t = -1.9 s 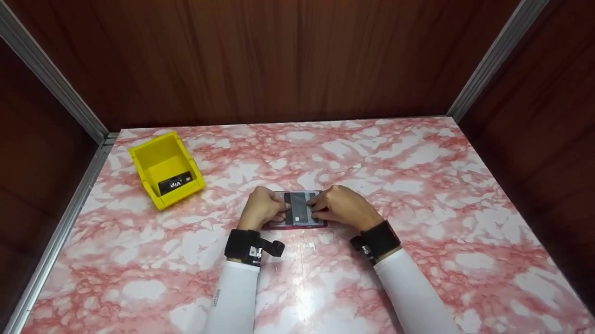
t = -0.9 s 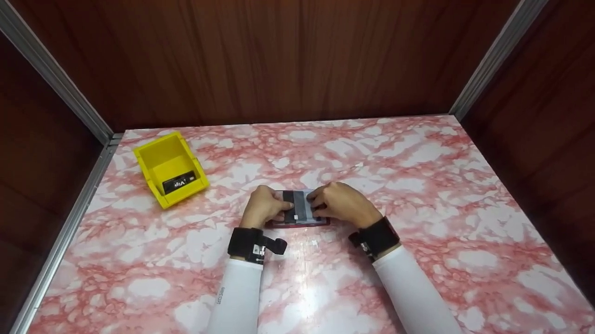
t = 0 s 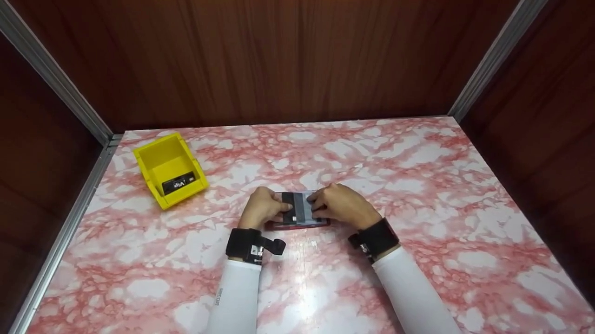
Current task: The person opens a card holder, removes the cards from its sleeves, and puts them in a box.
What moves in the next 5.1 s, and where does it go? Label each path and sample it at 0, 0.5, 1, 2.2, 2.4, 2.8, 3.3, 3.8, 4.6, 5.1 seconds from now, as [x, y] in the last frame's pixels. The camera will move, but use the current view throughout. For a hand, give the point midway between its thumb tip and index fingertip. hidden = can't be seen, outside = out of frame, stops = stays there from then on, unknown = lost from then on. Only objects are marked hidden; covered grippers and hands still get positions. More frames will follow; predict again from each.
black card with chip: [293, 208] [292, 208] [290, 209] [265, 195] [252, 186] [203, 169] [179, 175] [177, 179] [177, 183] [180, 183]
left hand: [291, 204] [291, 203] [288, 203] [262, 191] [249, 183] [204, 170] [184, 176] [183, 182] stops

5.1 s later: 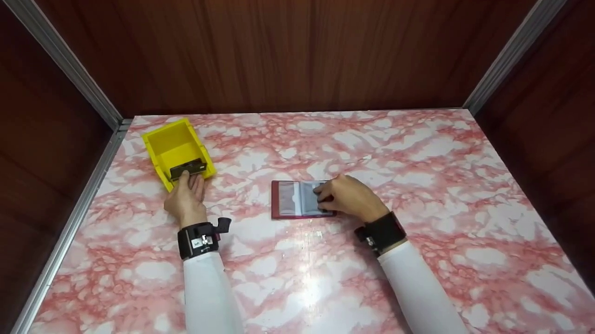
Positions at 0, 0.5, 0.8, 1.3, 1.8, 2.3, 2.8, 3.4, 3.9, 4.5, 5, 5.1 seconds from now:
left hand: [192, 169] [192, 170] [194, 171] [193, 168] [252, 150] [297, 191] [296, 195] [295, 194] [292, 188] [283, 178] [292, 185] [294, 186]
right hand: [322, 202] [322, 202] [321, 202] [322, 203] [326, 192] [328, 197] [324, 199] [310, 201] [311, 193] [299, 207] stops

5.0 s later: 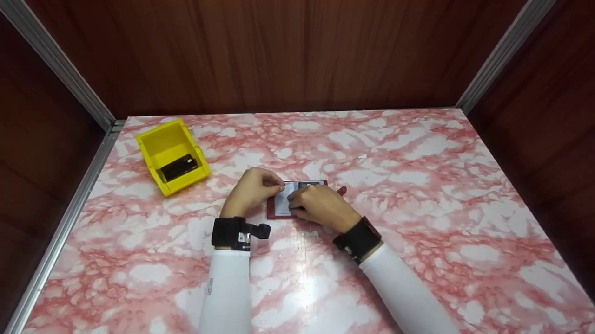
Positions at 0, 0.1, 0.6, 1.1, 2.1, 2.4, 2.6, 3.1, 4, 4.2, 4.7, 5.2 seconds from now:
left hand: [288, 185] [290, 186] [295, 190] [301, 193] [301, 196] [300, 195] [300, 196] [301, 196] [301, 194] stops
right hand: [298, 210] [299, 210] [313, 192] [322, 194] [324, 198] stops

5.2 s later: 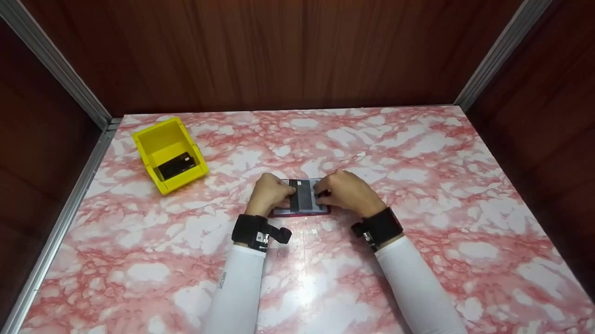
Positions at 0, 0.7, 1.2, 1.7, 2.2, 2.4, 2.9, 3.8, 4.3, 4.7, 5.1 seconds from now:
dark gray card with chip: [299, 195] [297, 195] [295, 194] [296, 195] [296, 195] [294, 195] [292, 195] [291, 195] [287, 195] [284, 191] [272, 174]
left hand: [297, 189] [295, 188] [296, 191] [294, 189] [295, 189] [294, 189] [293, 189] [291, 189] [287, 189] [283, 184] [270, 170]

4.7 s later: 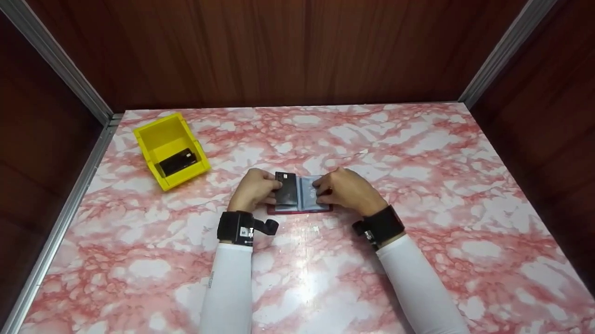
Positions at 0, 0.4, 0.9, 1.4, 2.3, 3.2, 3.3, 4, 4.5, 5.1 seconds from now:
dark gray card with chip: [285, 188] [273, 171] [230, 147] [187, 150] [179, 163] stops
left hand: [285, 181] [271, 166] [229, 146] [189, 152] [182, 164] stops

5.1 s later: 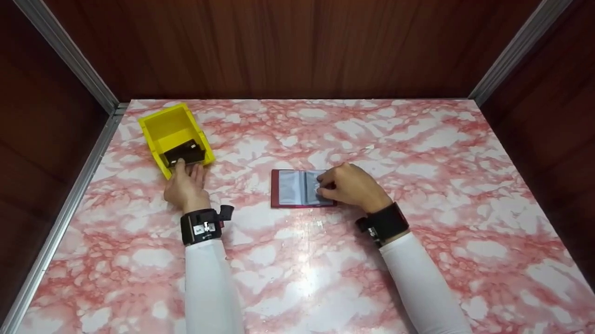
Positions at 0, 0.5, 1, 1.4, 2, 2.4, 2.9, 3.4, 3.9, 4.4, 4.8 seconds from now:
left hand: [187, 158] [191, 159] [191, 159] [191, 159] [193, 158] [193, 149] [291, 157] [300, 185] [296, 183] stops

